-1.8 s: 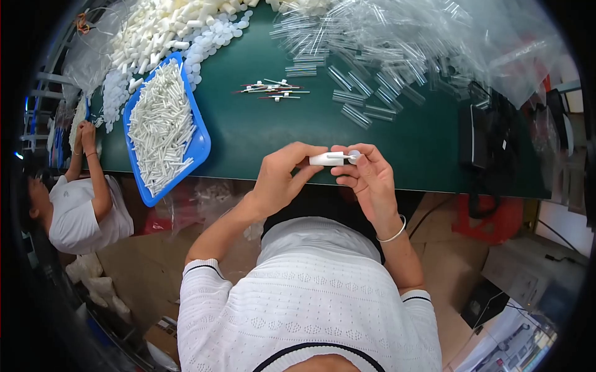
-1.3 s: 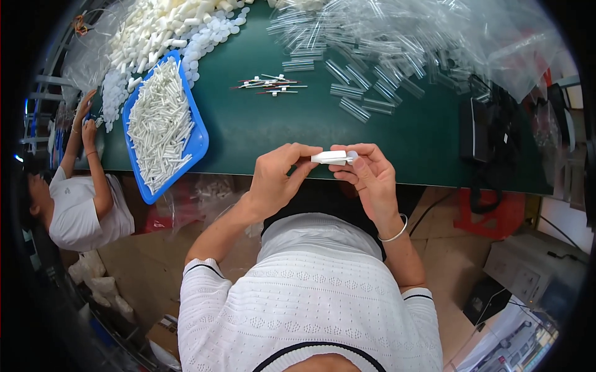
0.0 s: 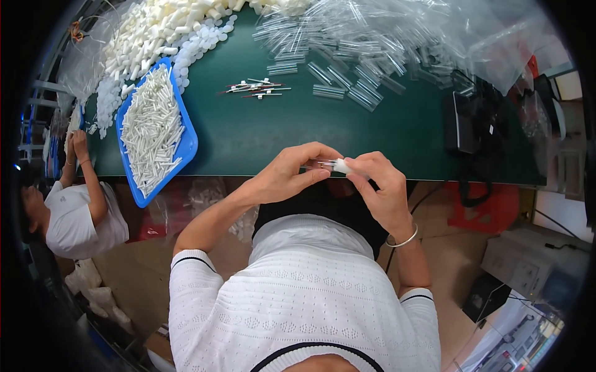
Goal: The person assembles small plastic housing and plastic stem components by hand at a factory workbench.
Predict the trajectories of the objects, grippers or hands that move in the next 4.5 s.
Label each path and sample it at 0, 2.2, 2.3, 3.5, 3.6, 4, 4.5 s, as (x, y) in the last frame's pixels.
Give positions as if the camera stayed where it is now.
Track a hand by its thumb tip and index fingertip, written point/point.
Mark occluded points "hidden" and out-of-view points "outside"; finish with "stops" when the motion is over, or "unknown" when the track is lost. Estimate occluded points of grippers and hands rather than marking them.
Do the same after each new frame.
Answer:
white plastic housing: (346, 167) (354, 195) (355, 194) hidden hidden hidden hidden
thin red-tipped stem with white collar: hidden hidden hidden (260, 94) (261, 95) (268, 100) (295, 135)
left hand: (329, 173)/(338, 158) (347, 179)/(356, 185) (346, 180)/(355, 186) (229, 240)/(223, 236) (227, 241)/(223, 230) (178, 73)/(177, 72) (197, 71)/(193, 67)
right hand: (352, 176)/(350, 161) (361, 184)/(349, 196) (362, 183)/(348, 197) (275, 106)/(270, 100) (270, 99)/(267, 94) (272, 101)/(272, 96) (300, 136)/(293, 132)

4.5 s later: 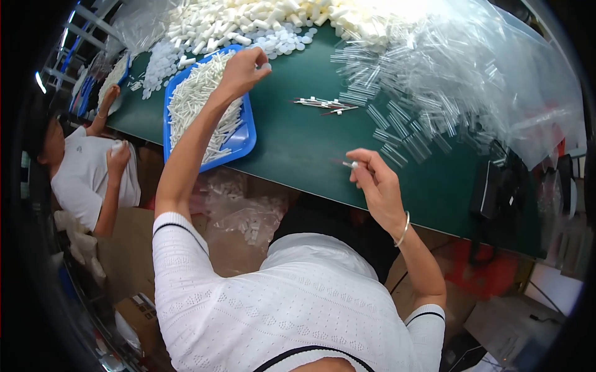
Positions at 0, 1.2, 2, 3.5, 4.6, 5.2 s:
thin red-tipped stem with white collar: (353, 165) (361, 201) hidden (389, 186) (388, 192) (383, 179)
round translucent cap: (266, 67) (344, 184) (348, 207) (394, 184) (394, 191) (386, 177)
thin white plastic stick: hidden hidden hidden (363, 184) (376, 185) (372, 174)
left hand: (267, 70)/(263, 64) (337, 182)/(347, 172) (343, 211)/(350, 198) (355, 189)/(361, 184) (294, 28)/(285, 25) (357, 189)/(359, 193)
right hand: (357, 166)/(352, 161) (362, 204)/(364, 207) (351, 212)/(343, 201) (398, 189)/(395, 171) (390, 194)/(393, 179) (393, 178)/(381, 169)

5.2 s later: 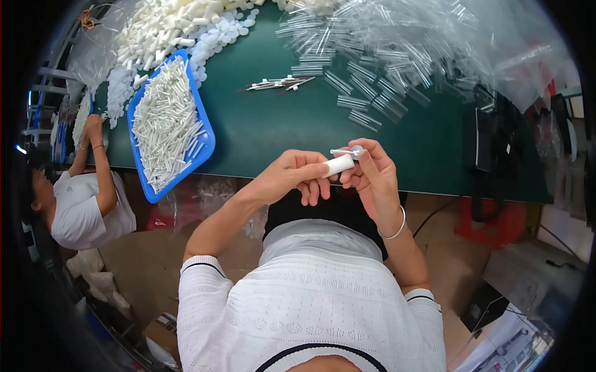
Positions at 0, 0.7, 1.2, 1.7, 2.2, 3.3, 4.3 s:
thin red-tipped stem with white collar: (354, 155) (358, 177) (355, 181) hidden hidden hidden hidden
round translucent cap: (358, 152) (363, 173) (361, 178) (359, 180) hidden hidden (378, 195)
thin white plastic stick: (341, 152) (347, 175) (344, 179) (339, 183) hidden hidden hidden
white plastic housing: (338, 165) (340, 176) (336, 177) (338, 179) (365, 179) (345, 200) (372, 210)
left hand: (328, 172)/(333, 174) (332, 183)/(335, 191) (324, 183)/(330, 178) (323, 183)/(331, 171) (350, 166)/(360, 154) (340, 198)/(344, 200) (371, 197)/(376, 202)
right hand: (365, 152)/(351, 145) (372, 171)/(357, 165) (367, 177)/(356, 171) (359, 183)/(354, 173) (366, 187)/(372, 177) (359, 205)/(363, 196) (383, 204)/(362, 208)

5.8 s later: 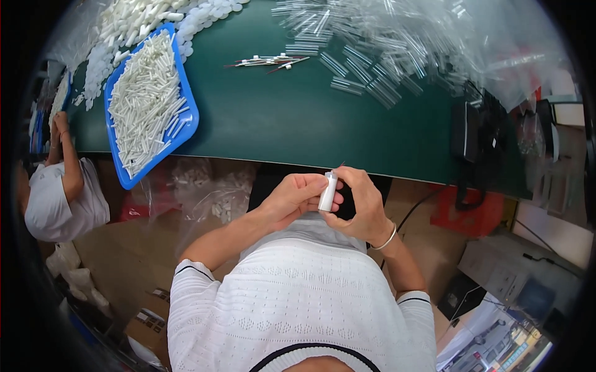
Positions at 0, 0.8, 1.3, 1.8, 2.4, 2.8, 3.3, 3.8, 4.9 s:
thin red-tipped stem with white collar: hidden (289, 55) (303, 113) (309, 120) (327, 124) (327, 134) (319, 145) (321, 149) hidden
round translucent cap: hidden hidden (232, 19) (253, 55) (290, 120) (294, 130) (293, 127) (297, 133) (306, 166)
left hand: (326, 179)/(339, 187) (217, 133)/(221, 134) (229, 25)/(232, 19) (294, 125)/(303, 116) (291, 115)/(293, 112) (285, 127)/(295, 116) (280, 127)/(291, 116) (290, 139)/(296, 122) (262, 149)/(264, 134)
right hand: (330, 206)/(339, 175) (297, 69)/(293, 64) (314, 122)/(307, 117) (320, 127)/(318, 122) (325, 131)/(327, 125) (325, 142)/(330, 139) (318, 150)/(324, 148) (322, 153)/(328, 155) (308, 167)/(298, 159)

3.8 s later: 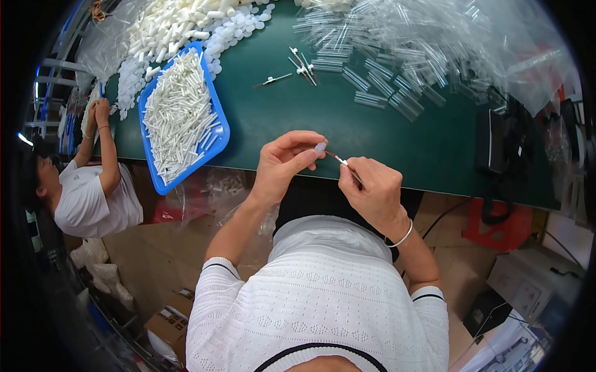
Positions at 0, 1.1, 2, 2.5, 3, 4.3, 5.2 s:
thin red-tipped stem with white collar: (344, 163) hidden (360, 147) (338, 151) (363, 135) (370, 170) hidden
round translucent cap: (320, 148) (329, 179) (367, 144) (345, 148) (370, 130) (376, 167) (364, 179)
thin white plastic stick: hidden hidden (329, 150) (331, 153) (347, 133) (359, 172) hidden
left hand: (314, 153)/(320, 137) (288, 163)/(290, 149) (323, 157)/(329, 149) (325, 156)/(327, 151) (232, 9)/(224, 8) (341, 177)/(344, 176) (335, 182)/(338, 166)
right hand: (344, 166)/(350, 169) (331, 180)/(322, 172) (373, 147)/(360, 131) (342, 155)/(344, 152) (366, 139)/(365, 121) (391, 162)/(373, 157) (363, 184)/(366, 169)

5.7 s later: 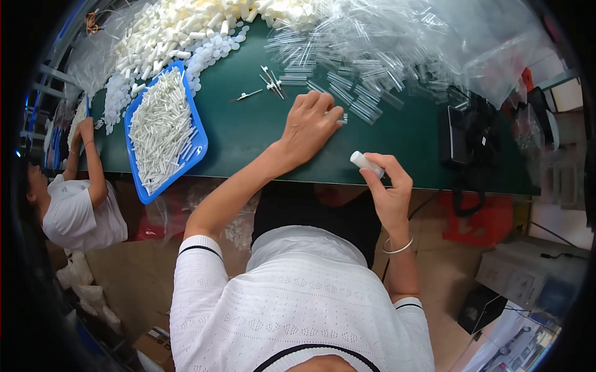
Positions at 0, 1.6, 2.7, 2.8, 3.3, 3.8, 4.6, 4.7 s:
round translucent cap: hidden (355, 190) (335, 192) (335, 195) (325, 195) hidden hidden hidden
white plastic housing: (367, 165) (347, 203) (334, 209) (335, 212) (324, 212) (251, 216) hidden hidden
thin red-tipped stem with white collar: (245, 96) (245, 96) (245, 96) (245, 96) (245, 96) (245, 96) (298, 140) (306, 147)
left hand: (330, 124)/(336, 113) (351, 196)/(351, 202) (338, 192)/(342, 198) (336, 196)/(340, 201) (322, 203)/(332, 201) (254, 214)/(256, 214) (200, 85)/(201, 82) (201, 86)/(203, 81)
right hand: (361, 172)/(366, 159) (354, 201)/(337, 199) (344, 222)/(354, 199) (339, 229)/(348, 194) (328, 222)/(329, 191) (270, 169)/(259, 147) (303, 141)/(299, 135) (309, 150)/(306, 147)

